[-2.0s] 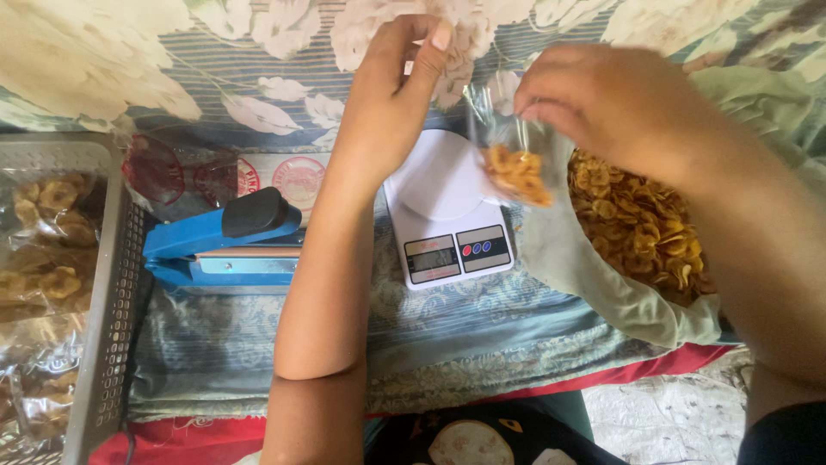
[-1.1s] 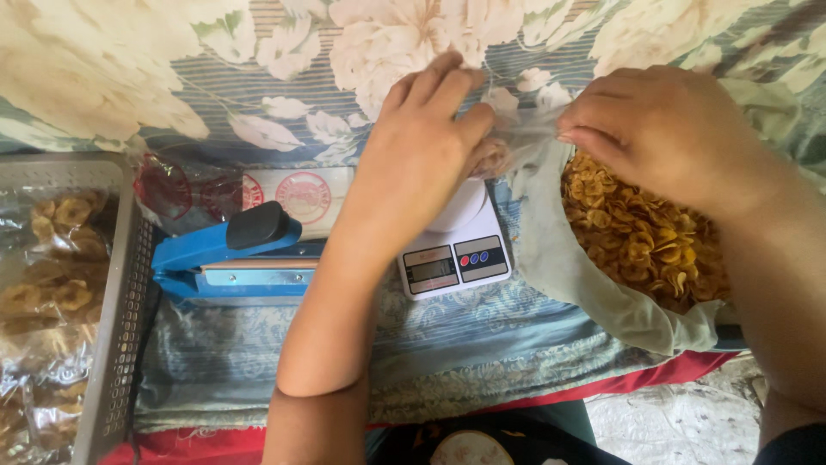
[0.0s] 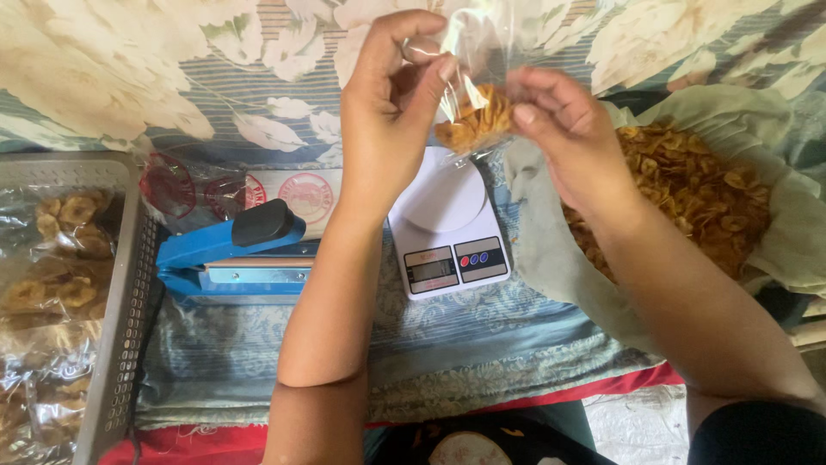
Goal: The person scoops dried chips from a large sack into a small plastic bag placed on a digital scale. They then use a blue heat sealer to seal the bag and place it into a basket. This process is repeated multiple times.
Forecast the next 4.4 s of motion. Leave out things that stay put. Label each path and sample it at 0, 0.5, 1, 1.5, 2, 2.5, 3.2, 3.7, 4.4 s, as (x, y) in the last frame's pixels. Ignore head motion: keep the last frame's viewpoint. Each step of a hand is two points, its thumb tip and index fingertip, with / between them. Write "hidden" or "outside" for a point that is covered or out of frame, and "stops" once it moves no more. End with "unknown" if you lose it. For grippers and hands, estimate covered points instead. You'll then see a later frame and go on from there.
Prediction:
clear plastic bag filled with chips: (475, 110) (481, 92) (495, 108) (508, 98) (521, 105) (523, 100) (492, 112) (403, 128) (226, 292)
left hand: (453, 68)/(438, 30) (445, 61)/(464, 55) (480, 90)/(485, 78) (479, 79)/(501, 74) (507, 114)/(517, 77) (486, 85)/(511, 75) (461, 75)/(497, 82) (350, 195)/(324, 154) (219, 298)/(220, 275)
right hand: (519, 110)/(512, 74) (532, 100)/(532, 92) (494, 134)/(522, 60) (521, 113)/(549, 51) (544, 97)/(552, 48) (574, 90)/(565, 82) (540, 70)/(528, 68) (420, 70)/(401, 71) (277, 297)/(230, 283)

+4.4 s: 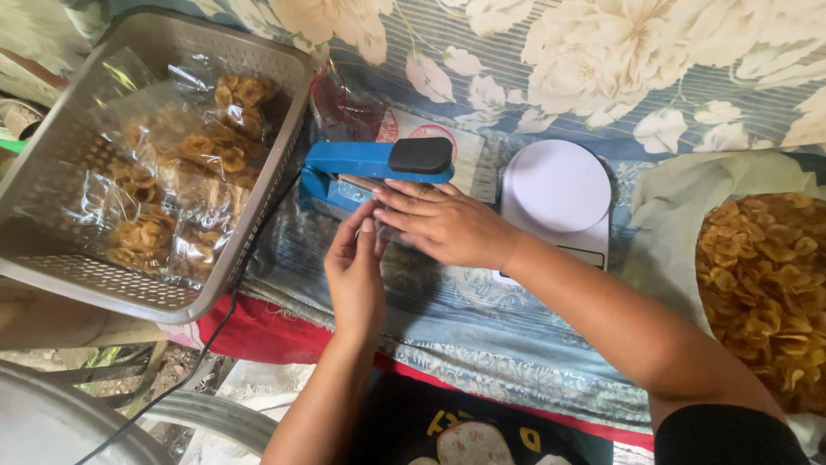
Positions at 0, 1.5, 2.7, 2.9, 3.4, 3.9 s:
clear plastic bag filled with chips: (383, 222) (380, 218) (387, 166) (387, 164) (392, 165) (395, 166)
blue heat sealer: (372, 177) (368, 201) stops
left hand: (367, 223)/(371, 203) (392, 241)/(345, 200) (387, 240)/(335, 205) (345, 234)/(319, 219) (357, 222)/(373, 234) (366, 222)/(375, 242)
right hand: (413, 243)/(381, 214) (407, 200)/(388, 172) (424, 218)/(405, 197) (425, 217)/(409, 198) (440, 210)/(411, 196) (438, 213)/(411, 201)

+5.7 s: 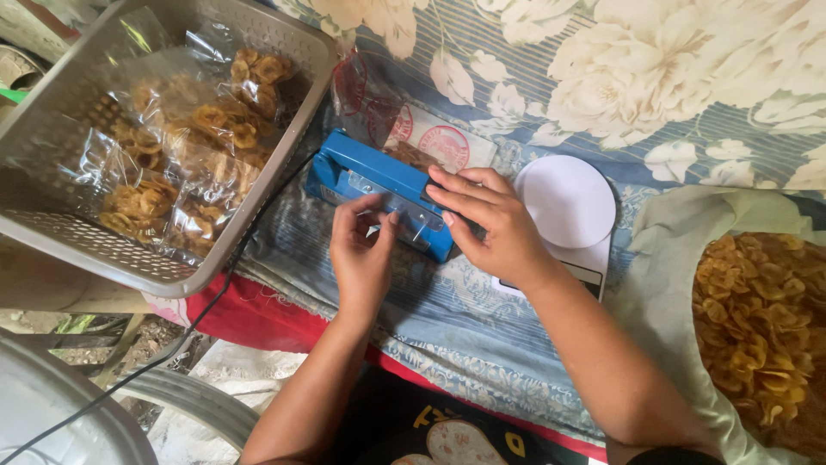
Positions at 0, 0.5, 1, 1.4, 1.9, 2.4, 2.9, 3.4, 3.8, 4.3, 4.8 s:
clear plastic bag filled with chips: (410, 158) (419, 157) (418, 157) (416, 157) (410, 154) (396, 199) (392, 203) (404, 155) (406, 152) stops
left hand: (395, 215)/(378, 196) (370, 214)/(363, 197) (384, 213)/(386, 205) (402, 223)/(379, 206) (403, 222)/(380, 203) (402, 212)/(378, 192) (399, 214)/(374, 194) (398, 216)/(374, 197) (374, 209)/(342, 190) (382, 202)/(388, 213) (386, 204)/(395, 223)
right hand: (447, 217)/(429, 187) (448, 210)/(435, 190) (446, 213)/(435, 189) (444, 213)/(433, 189) (442, 211)/(429, 185) (430, 182)/(412, 158) (438, 201)/(419, 170) (440, 210)/(424, 179) stops

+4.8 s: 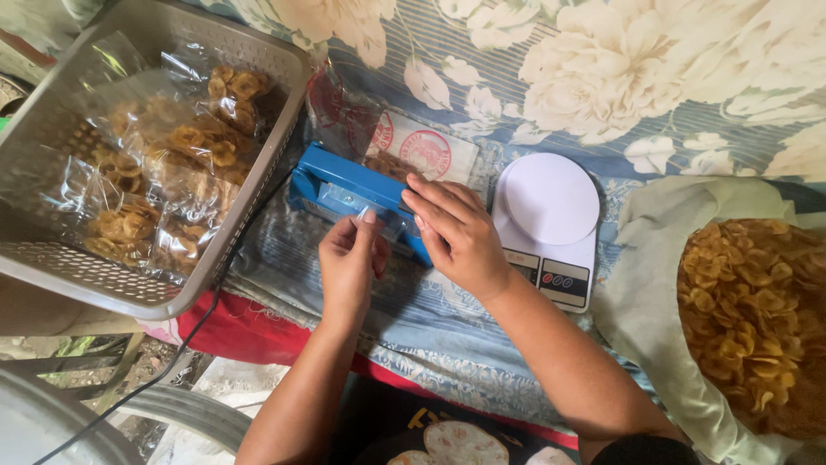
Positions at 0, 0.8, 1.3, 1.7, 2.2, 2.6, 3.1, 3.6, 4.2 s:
clear plastic bag filled with chips: (388, 167) (388, 162) (397, 201) (495, 192) (626, 181) (607, 172) (601, 175) (605, 176) (194, 91)
blue heat sealer: (363, 201) (366, 199) (368, 193) (384, 193) stops
left hand: (369, 214)/(380, 232) (376, 214)/(384, 231) (374, 201)/(389, 221) (593, 196)/(585, 204) (600, 174)/(609, 145) (592, 171)/(598, 136) (590, 171)/(599, 151) (600, 173)/(602, 151) (97, 49)/(93, 43)
right hand: (420, 215)/(406, 191) (422, 213)/(408, 188) (417, 203)/(419, 130) (554, 198)/(544, 190) (649, 178)/(648, 143) (607, 185)/(619, 149) (609, 177)/(609, 156) (609, 182)/(610, 159) (533, 189)/(527, 171)

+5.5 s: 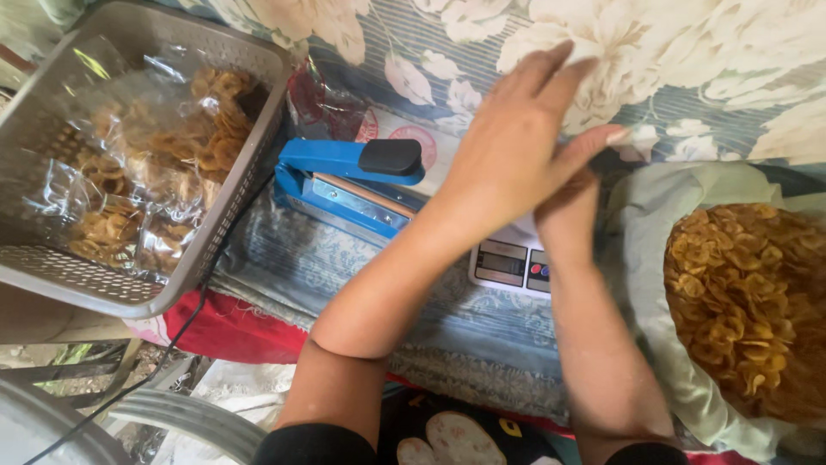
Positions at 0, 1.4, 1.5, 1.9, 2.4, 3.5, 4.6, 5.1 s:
small clear plastic bag: hidden (640, 129) (639, 136) (653, 171) (765, 184) (720, 165) (715, 154) (701, 180)
left hand: (616, 136)/(587, 59) (633, 151)/(596, 148) (633, 173)/(607, 167) (636, 159)/(636, 151) (714, 208)/(744, 200) (676, 192)/(700, 182) (660, 181)/(702, 168) (662, 203)/(700, 173)
right hand: (537, 159)/(531, 157) (639, 151)/(676, 138) (638, 156)/(665, 141) (683, 163)/(717, 148) (730, 291)/(738, 270) (750, 305)/(757, 300) (772, 277)/(766, 262) (799, 227)/(801, 199)

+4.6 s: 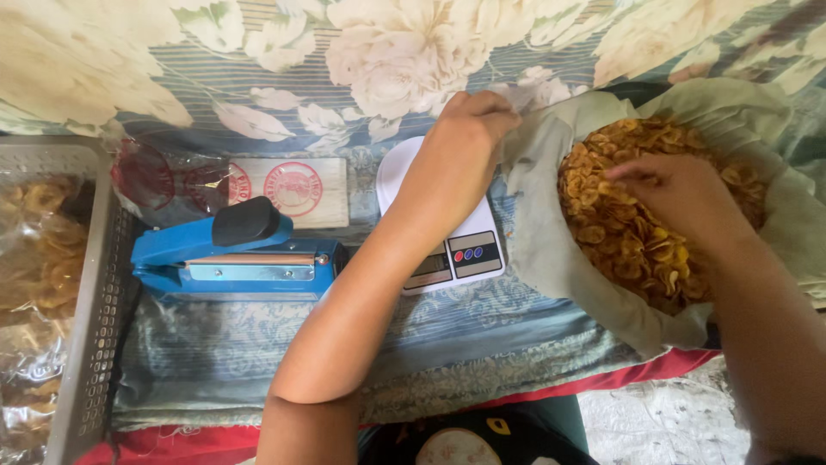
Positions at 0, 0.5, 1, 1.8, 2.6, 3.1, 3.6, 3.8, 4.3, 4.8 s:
small clear plastic bag: (521, 108) (523, 133) (494, 133) (495, 149) (486, 135) (494, 158) (485, 140) stops
left hand: (491, 145)/(517, 123) (504, 163)/(520, 127) (492, 158)/(505, 128) (466, 162)/(492, 142) (452, 155)/(476, 130) (470, 178)/(494, 158) (456, 160)/(475, 135) (461, 164)/(483, 139) (466, 164)/(485, 136) (461, 157)/(479, 129)
right hand: (621, 187)/(613, 175) (615, 142)/(609, 118) (535, 163)/(500, 156) (591, 178)/(588, 165) (599, 209)/(591, 195) (579, 149)/(568, 133) (603, 175)/(605, 161) (611, 171)/(611, 165) (539, 142)/(529, 119) (609, 163)/(613, 154)

